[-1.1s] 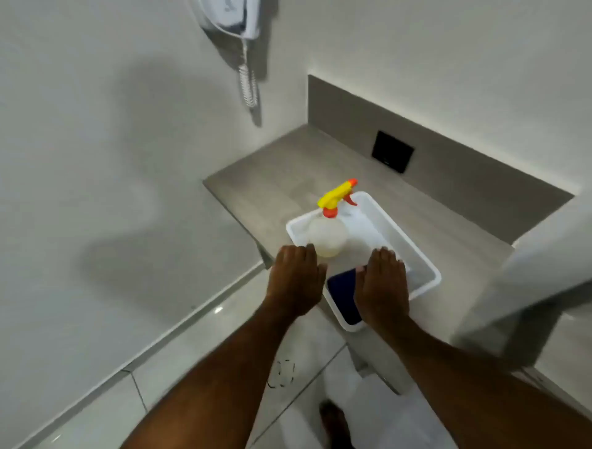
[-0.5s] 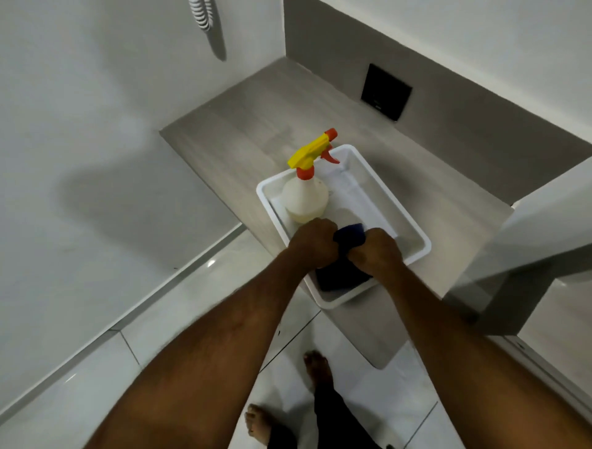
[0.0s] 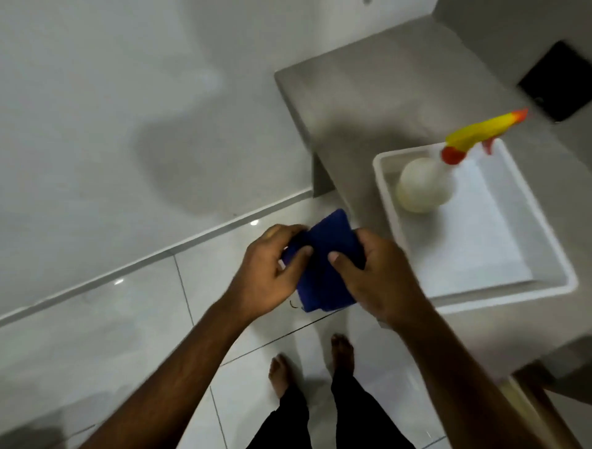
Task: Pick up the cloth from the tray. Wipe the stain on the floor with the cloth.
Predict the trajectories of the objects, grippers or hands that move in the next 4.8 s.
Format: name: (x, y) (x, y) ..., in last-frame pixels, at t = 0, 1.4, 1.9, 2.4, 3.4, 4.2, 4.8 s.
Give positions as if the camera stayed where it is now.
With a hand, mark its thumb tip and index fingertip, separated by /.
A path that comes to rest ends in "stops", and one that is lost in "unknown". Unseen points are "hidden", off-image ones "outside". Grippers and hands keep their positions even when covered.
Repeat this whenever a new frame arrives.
folded dark blue cloth: (324, 262) (293, 311) (294, 287) (297, 304) (322, 298) (306, 282) (298, 294)
left hand: (307, 247)/(308, 226) (278, 322)/(261, 289) (279, 323)/(262, 288) (281, 323)/(268, 287) (297, 319)/(277, 286) (284, 327)/(266, 291) (284, 327)/(266, 291)
right hand: (331, 249)/(335, 241) (297, 319)/(286, 316) (287, 297)/(284, 286) (287, 313)/(287, 298) (316, 308)/(311, 297) (295, 290)/(297, 277) (292, 300)/(292, 285)

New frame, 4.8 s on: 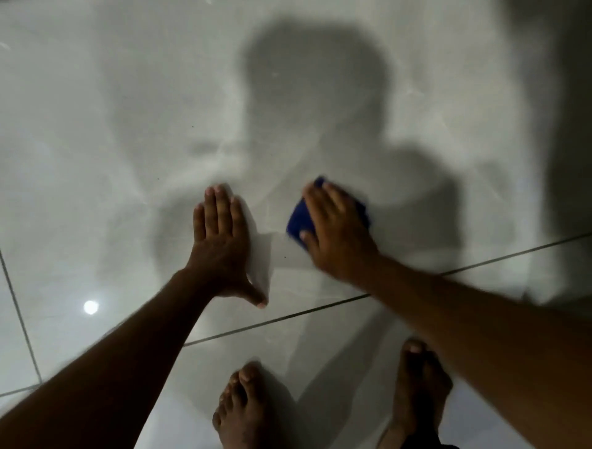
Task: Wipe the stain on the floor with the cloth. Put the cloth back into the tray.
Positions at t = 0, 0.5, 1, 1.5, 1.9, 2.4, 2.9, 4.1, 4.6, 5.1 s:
folded dark blue cloth: (326, 218) (301, 194) (306, 267) (309, 303) (292, 269) (306, 280) (352, 277) hidden hidden hidden
left hand: (273, 306)/(232, 194) (274, 305)/(236, 193) (270, 308)/(216, 211) (258, 321)/(213, 211) (258, 321)/(214, 212) (260, 321)/(214, 212) (254, 322)/(209, 217) unknown
right hand: (305, 231)/(312, 189) (270, 210)/(294, 174) (284, 291)/(280, 251) (305, 324)/(276, 302) (264, 295)/(261, 250) (278, 300)/(282, 257) (325, 267)/(361, 251) unknown

